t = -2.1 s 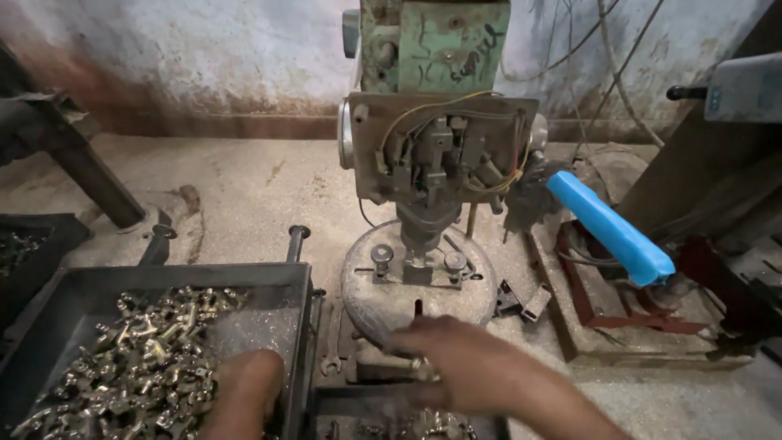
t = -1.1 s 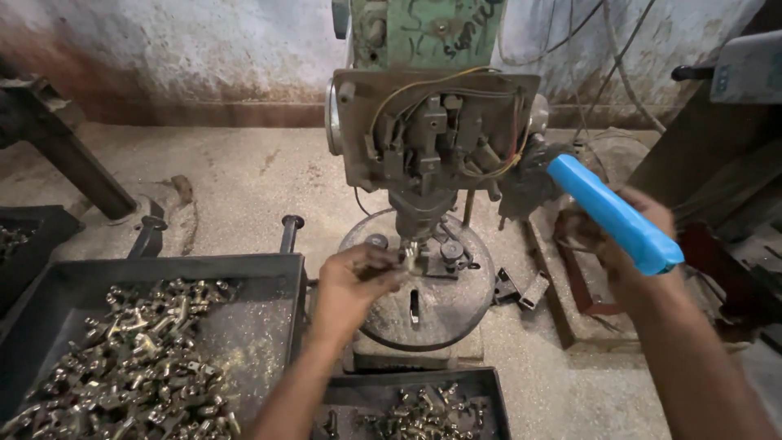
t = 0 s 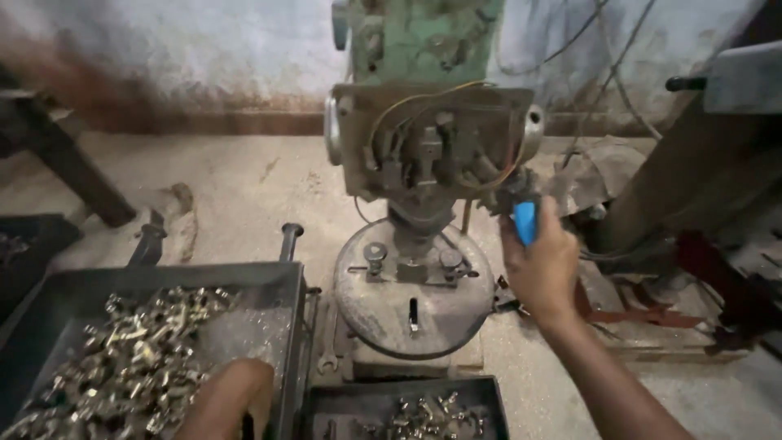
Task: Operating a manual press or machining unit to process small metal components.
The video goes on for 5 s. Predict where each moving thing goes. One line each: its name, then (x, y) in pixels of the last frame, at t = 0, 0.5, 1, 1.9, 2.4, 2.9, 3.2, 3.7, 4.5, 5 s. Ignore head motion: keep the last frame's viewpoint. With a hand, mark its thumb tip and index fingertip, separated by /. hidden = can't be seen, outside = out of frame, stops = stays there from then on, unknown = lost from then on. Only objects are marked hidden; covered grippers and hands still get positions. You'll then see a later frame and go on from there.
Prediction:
blue press lever handle: (525, 224) (644, 175) (644, 175) (575, 212) (516, 225) (599, 234) stops
small metal rocker arm: (415, 260) (415, 260) (416, 284) (413, 315) (413, 315) (413, 315) (413, 315) (414, 322) hidden hidden
small metal rocker arm: hidden hidden hidden (413, 262) (413, 262) (413, 262) (413, 263) (431, 303) hidden hidden
small metal rocker arm: hidden hidden hidden hidden hidden hidden hidden (275, 340) (358, 279) (409, 262)
left hand: (277, 350)/(272, 343) (277, 345)/(280, 339) (244, 335)/(233, 338) (389, 277)/(374, 275) (270, 397)/(258, 384) (262, 398)/(251, 397) (252, 357)/(248, 365) (282, 351)/(278, 340) (348, 297)/(348, 280) (402, 273)/(382, 279)
right hand: (509, 216)/(536, 211) (424, 287)/(421, 275) (432, 316)/(427, 301) (540, 222)/(572, 170) (493, 216)/(521, 194) (487, 252)/(473, 250) (425, 280)/(429, 267) (426, 335)/(416, 292) (498, 267)/(497, 267) (700, 133)/(675, 133)

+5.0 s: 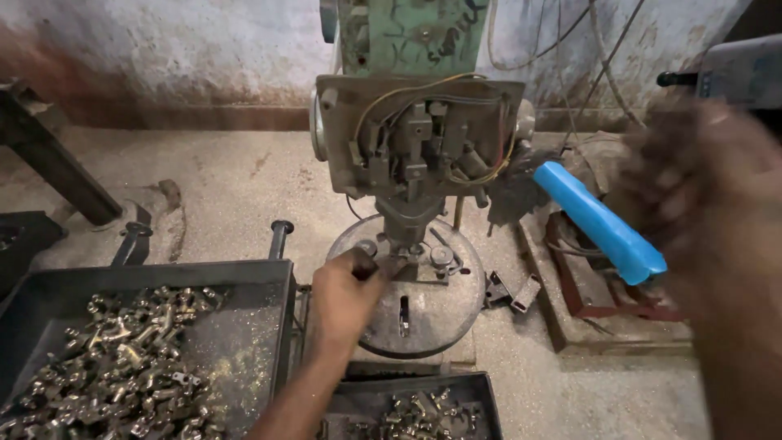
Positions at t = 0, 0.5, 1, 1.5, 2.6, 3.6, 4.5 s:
blue press lever handle: (599, 221) (512, 217) (538, 246) (600, 215) (576, 198) (570, 246) (611, 222)
small metal rocker arm: (404, 254) (408, 309) stops
small metal rocker arm: hidden hidden hidden (237, 311) (411, 253) (419, 299) (419, 299)
left hand: (397, 265)/(378, 272) (235, 360)/(226, 351) (265, 419)/(262, 400) (243, 323)/(240, 318) (408, 262)/(391, 275) unknown
right hand: (696, 121)/(672, 122) (492, 212)/(517, 198) (541, 215)/(520, 222) (416, 277)/(421, 256) (541, 194)/(563, 130) (541, 210)/(507, 221) (470, 271)/(464, 258)

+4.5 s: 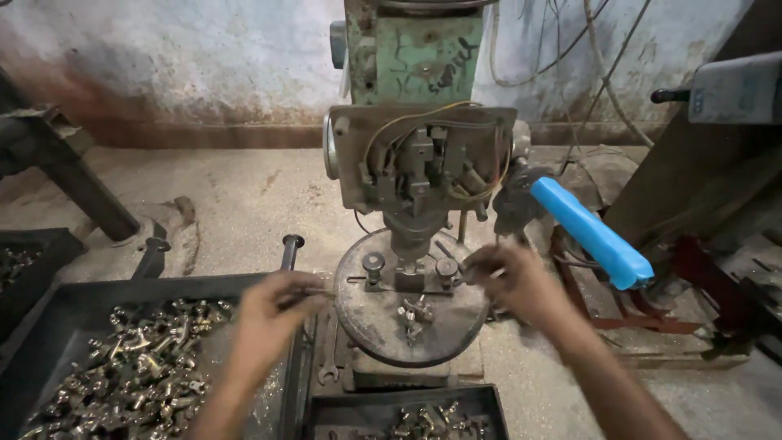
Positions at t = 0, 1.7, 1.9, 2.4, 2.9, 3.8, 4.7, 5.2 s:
blue press lever handle: (591, 232) (591, 232) (591, 232) (591, 232) (591, 232) (526, 237) (601, 229) (601, 229)
small metal rocker arm: (315, 291) (419, 266) (419, 266) (436, 305) hidden hidden hidden hidden
small metal rocker arm: hidden hidden (274, 320) (401, 291) (402, 265) (408, 289) (408, 289) hidden
right hand: (473, 282)/(467, 269) (469, 271)/(461, 263) (434, 293)/(435, 273) (461, 314)/(459, 299) (622, 162)/(611, 141) (513, 229)/(526, 227) (452, 311)/(451, 296) (543, 236)/(541, 231)

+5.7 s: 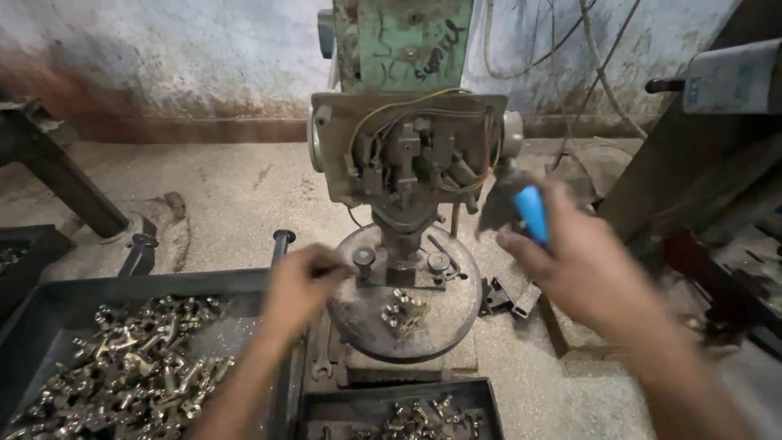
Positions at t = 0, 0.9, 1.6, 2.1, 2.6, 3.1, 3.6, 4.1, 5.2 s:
blue press lever handle: (533, 216) (541, 252) (575, 224) (575, 224) (500, 226) (522, 252) (577, 222) (577, 222) (487, 230)
small metal rocker arm: (402, 265) (402, 265) (406, 291) hidden hidden hidden hidden hidden hidden
small metal rocker arm: hidden (233, 328) (321, 282) (394, 259) (393, 266) (393, 266) (392, 271) (438, 306) (437, 306)
small metal rocker arm: hidden hidden hidden hidden hidden hidden (245, 304) (386, 269) (391, 271)
left hand: (344, 276)/(338, 269) (240, 338)/(228, 323) (317, 297)/(317, 275) (379, 273)/(373, 264) (234, 379)/(226, 364) (220, 349)/(216, 347) (255, 310)/(250, 298) (386, 292)/(381, 281) (223, 380)/(217, 371)
right hand: (510, 234)/(536, 198) (536, 211)/(506, 237) (427, 304)/(428, 290) (616, 148)/(611, 127) (481, 223)/(507, 212) (503, 229)/(494, 235) (400, 280)/(409, 268) (458, 324)/(453, 311) (479, 221)/(501, 205)

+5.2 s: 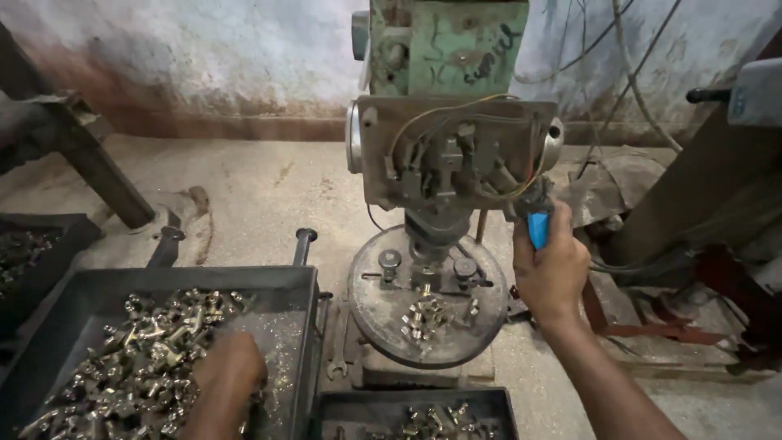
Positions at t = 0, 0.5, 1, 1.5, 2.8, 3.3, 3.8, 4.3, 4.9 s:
blue press lever handle: (538, 231) (620, 239) (620, 239) (620, 239) (555, 250) (621, 228) (621, 228) (621, 228) (550, 223)
small metal rocker arm: (426, 271) (426, 271) (423, 271) (466, 298) hidden hidden hidden hidden hidden
small metal rocker arm: hidden hidden (286, 310) (423, 273) (427, 263) (427, 263) (438, 297) (455, 294) (455, 294)
small metal rocker arm: hidden hidden hidden hidden hidden (258, 289) (401, 275) (431, 266) (426, 257)
left hand: (249, 366)/(243, 356) (244, 373)/(239, 367) (274, 312)/(280, 306) (409, 290)/(407, 276) (268, 360)/(262, 351) (258, 282)/(255, 276) (387, 290)/(387, 273) (422, 289)/(417, 277) (321, 282)/(315, 276)
right hand: (517, 222)/(541, 207) (507, 253)/(487, 245) (434, 284)/(441, 274) (499, 286)/(498, 273) (534, 217)/(538, 216) (436, 279)/(440, 264) (469, 303)/(470, 286) (660, 163)/(654, 160) (536, 229)/(556, 217)

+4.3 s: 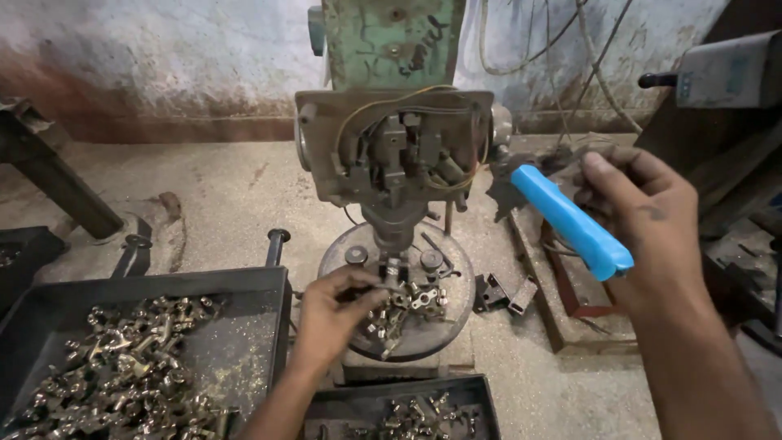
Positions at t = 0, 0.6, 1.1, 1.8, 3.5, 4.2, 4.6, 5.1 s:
blue press lever handle: (571, 221) (503, 223) (492, 221) (571, 224) (502, 252) (565, 224) stops
small metal rocker arm: hidden hidden hidden (261, 299) (388, 269) (393, 275) (397, 304) hidden
small metal rocker arm: hidden hidden hidden hidden hidden (216, 316) (227, 317) (385, 281)
left hand: (384, 296)/(380, 284) (287, 295)/(281, 290) (233, 396)/(231, 387) (268, 315)/(265, 303) outside (211, 301)/(220, 296) (265, 310)/(255, 314) (376, 299)/(374, 284)
right hand: (593, 161)/(589, 158) (489, 230)/(507, 217) (471, 220)/(493, 210) (400, 285)/(405, 276) (492, 225)/(491, 225) (400, 281)/(407, 274) (421, 337)/(422, 314) (486, 255)/(484, 248)

